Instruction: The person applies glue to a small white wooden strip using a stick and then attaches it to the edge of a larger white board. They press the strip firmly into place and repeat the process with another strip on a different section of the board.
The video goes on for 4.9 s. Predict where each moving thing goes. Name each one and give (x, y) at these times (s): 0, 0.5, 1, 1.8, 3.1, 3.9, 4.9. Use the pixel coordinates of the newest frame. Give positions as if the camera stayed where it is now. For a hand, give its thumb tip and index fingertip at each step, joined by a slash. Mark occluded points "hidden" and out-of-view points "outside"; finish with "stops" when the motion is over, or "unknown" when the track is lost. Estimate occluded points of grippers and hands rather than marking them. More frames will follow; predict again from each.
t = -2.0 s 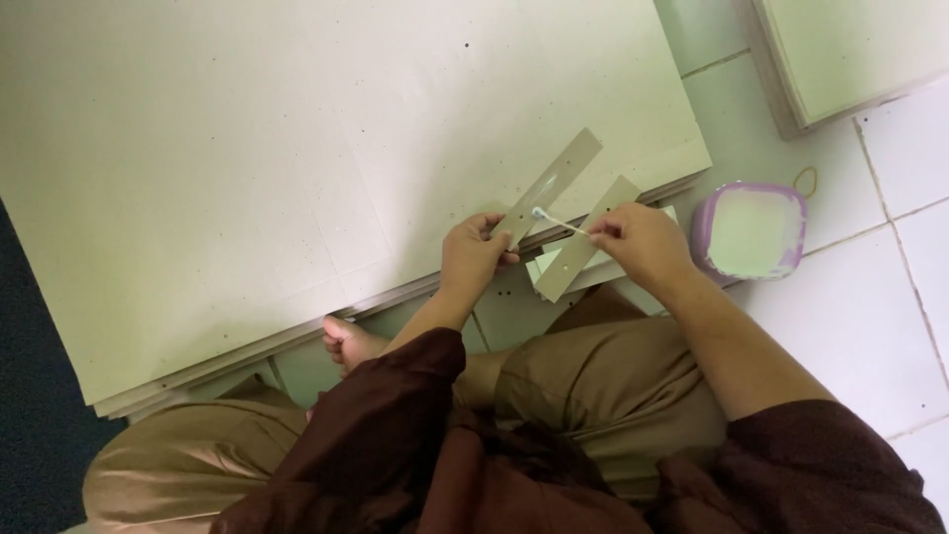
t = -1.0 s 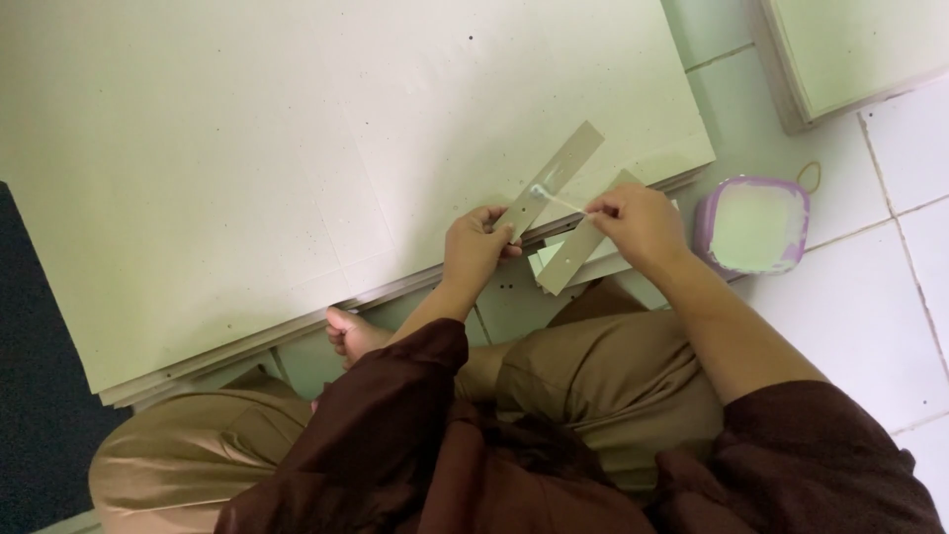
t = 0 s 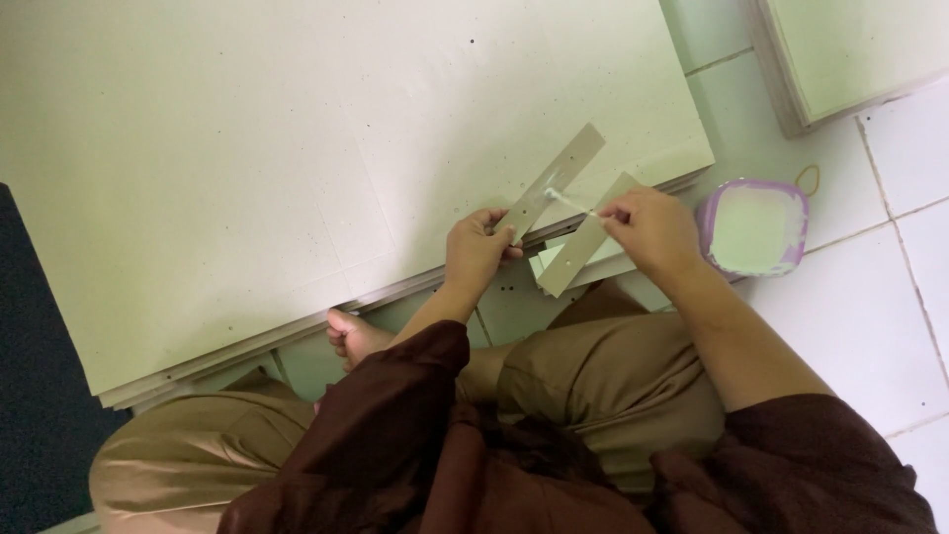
white strip with two holes: (549, 184) (547, 187) (547, 185) (546, 190) (487, 215) (322, 276) (280, 287)
thin glue stick: (574, 203) (563, 197) (565, 193) (589, 190) (806, 257) hidden hidden
left hand: (515, 232)/(511, 217) (511, 232)/(509, 216) (515, 231)/(511, 216) (509, 231)/(507, 216) (426, 262)/(436, 237) (315, 352)/(329, 328) (156, 349)/(140, 354)
right hand: (605, 224)/(604, 217) (594, 216)/(591, 213) (594, 213)/(592, 209) (618, 208)/(619, 207) (801, 268)/(814, 250) (293, 386)/(288, 337) (329, 296)/(306, 268)

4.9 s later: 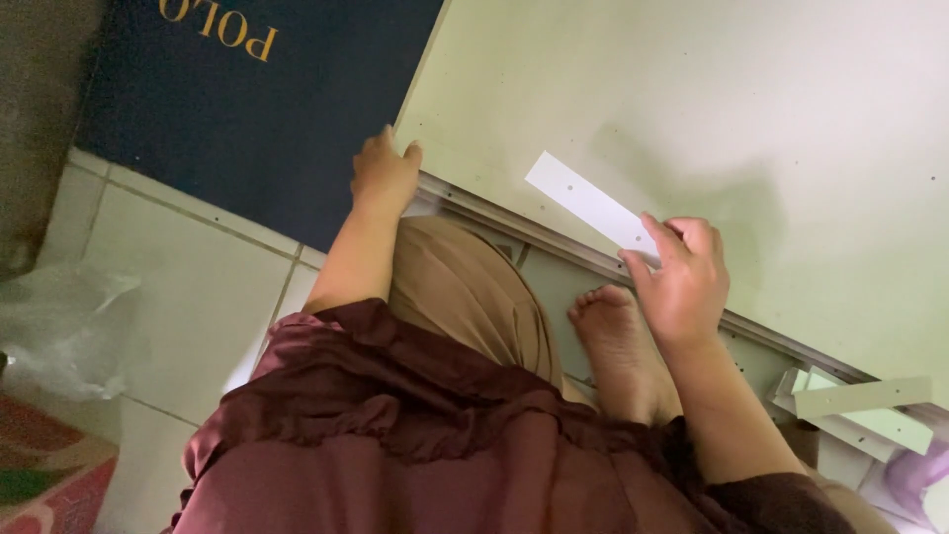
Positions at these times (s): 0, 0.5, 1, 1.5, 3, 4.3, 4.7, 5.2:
white strip with two holes: (599, 209) (642, 194) (685, 160) (647, 153) (561, 105) (530, 187) stops
large white board: (697, 156) (702, 160) (695, 161) (691, 159) (693, 158) (653, 171) stops
left hand: (415, 145)/(386, 131) (431, 140)/(415, 126) (507, 171)/(502, 171) (491, 158)/(491, 177) (497, 163)/(494, 169) (488, 180)/(490, 170) (490, 174)/(488, 169) (491, 162)/(477, 167)
right hand: (628, 254)/(650, 221) (647, 250)/(676, 220) (663, 232)/(686, 206) (634, 220)/(653, 193) (556, 191)/(567, 158) (558, 226)/(561, 186) stops

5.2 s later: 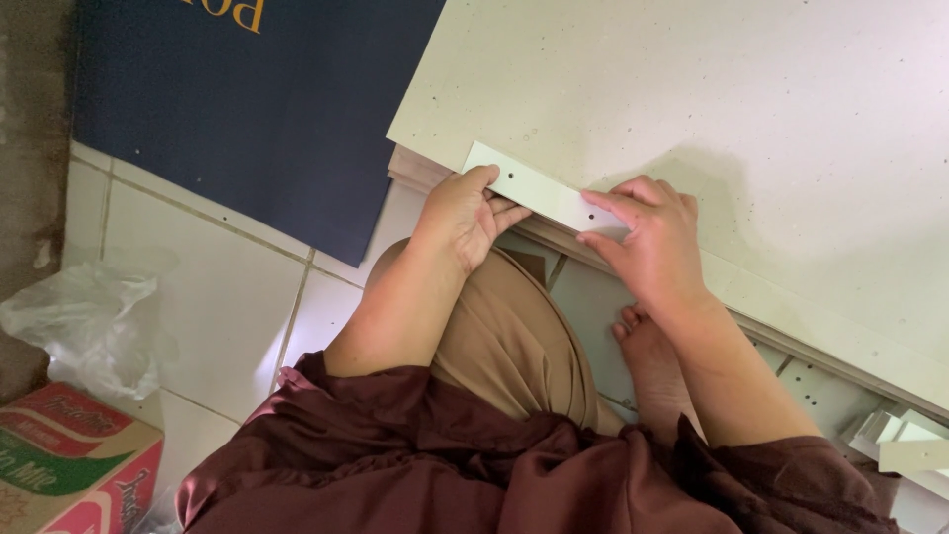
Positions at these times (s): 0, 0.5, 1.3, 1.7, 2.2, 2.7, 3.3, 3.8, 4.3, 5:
white strip with two holes: (547, 194) (546, 194) (545, 188) (546, 188) (544, 191) (543, 191) (609, 157) (603, 133) (557, 133) (552, 151)
large white board: (697, 166) (698, 166) (699, 165) (701, 165) (705, 166) (711, 167) (728, 166) (749, 173) (748, 171) (758, 169)
left hand: (501, 165)/(488, 163) (497, 163)/(484, 165) (500, 155)/(477, 166) (500, 162)/(478, 166) (509, 154)/(493, 157) (469, 126)/(488, 155) (470, 128)/(482, 153) (439, 161)/(403, 87) (520, 147)/(534, 150) (528, 167)/(525, 188)
right hand: (580, 239)/(585, 196) (577, 237)/(582, 197) (576, 232)/(581, 194) (579, 232)/(582, 191) (576, 234)/(583, 191) (576, 239)/(588, 196) (616, 222)/(652, 191) (614, 211)/(645, 185) (563, 206)/(602, 163) (619, 113)/(542, 98)

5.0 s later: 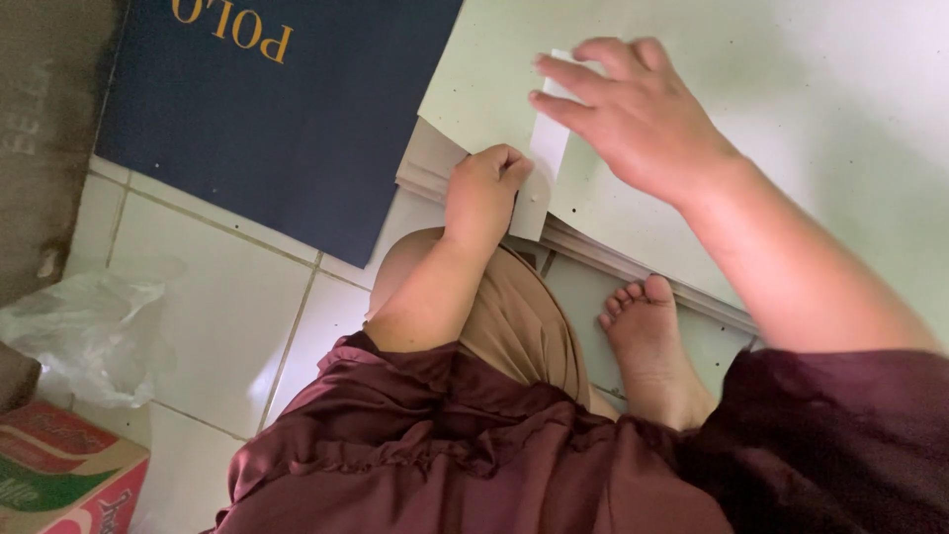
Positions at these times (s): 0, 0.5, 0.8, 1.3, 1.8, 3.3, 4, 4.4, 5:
white strip with two holes: (544, 147) (554, 146) (553, 183) (535, 195) stops
large white board: (712, 156) (703, 164) (695, 163) (681, 172) stops
left hand: (523, 164)/(521, 183) (458, 166)/(414, 100) (480, 171)/(462, 150) (479, 180)/(470, 160) (478, 173)/(463, 162) (479, 175)/(460, 162) stops
right hand: (599, 111)/(536, 100) (605, 145)/(587, 105) (577, 228)/(581, 193) (567, 229)/(567, 196) (568, 227)/(564, 195) (568, 228)/(561, 192) (570, 231)/(568, 191) (582, 235)/(585, 213) (585, 232)/(582, 216)

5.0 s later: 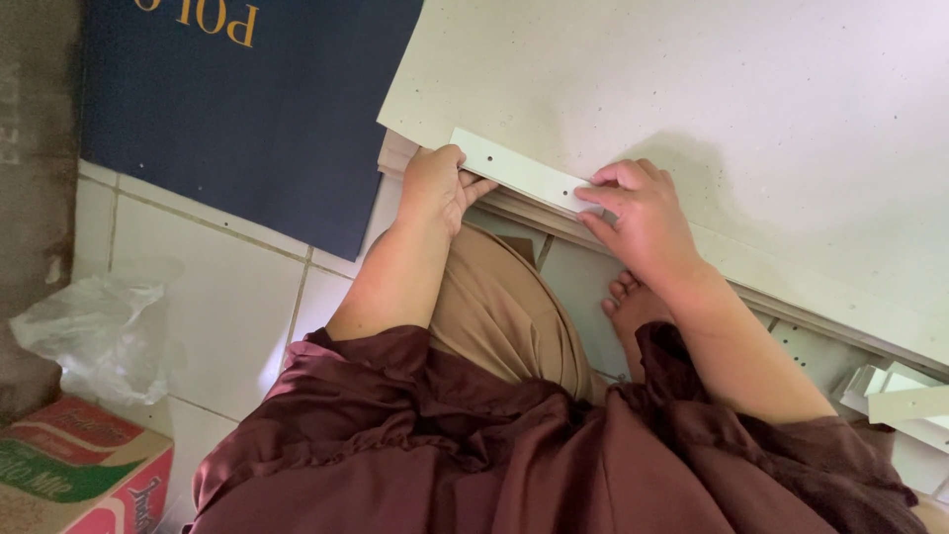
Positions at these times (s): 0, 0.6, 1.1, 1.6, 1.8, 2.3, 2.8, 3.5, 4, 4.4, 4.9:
right hand: (583, 216)/(579, 199) (583, 217)/(581, 197) (582, 218)/(580, 199) (584, 220)/(580, 201) (582, 219)/(580, 198) (594, 200)/(591, 178) (594, 191)/(588, 179) stops

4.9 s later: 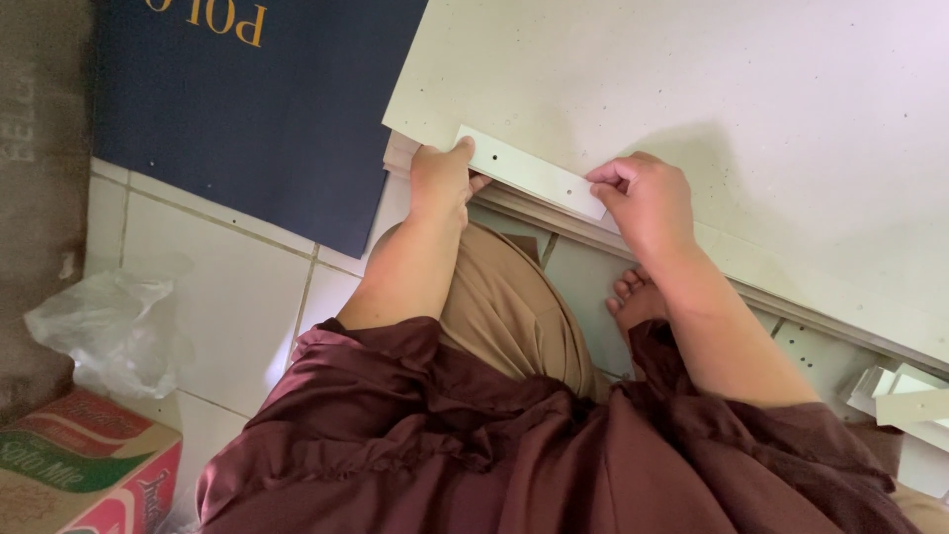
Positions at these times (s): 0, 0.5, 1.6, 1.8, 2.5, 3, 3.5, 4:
left hand: (464, 137)/(444, 151) (465, 137)/(444, 149) (468, 126)/(453, 137) (469, 128)/(455, 136) (470, 128)/(461, 134) (489, 130)/(467, 136) (479, 127)/(466, 135) (411, 115)/(461, 119)
right hand: (595, 190)/(589, 183) (593, 189)/(588, 182) (598, 186)/(593, 176) (596, 187)/(593, 180) (584, 192)/(581, 195) (586, 193)/(583, 197) (571, 174)/(578, 167) (486, 158)/(455, 104)

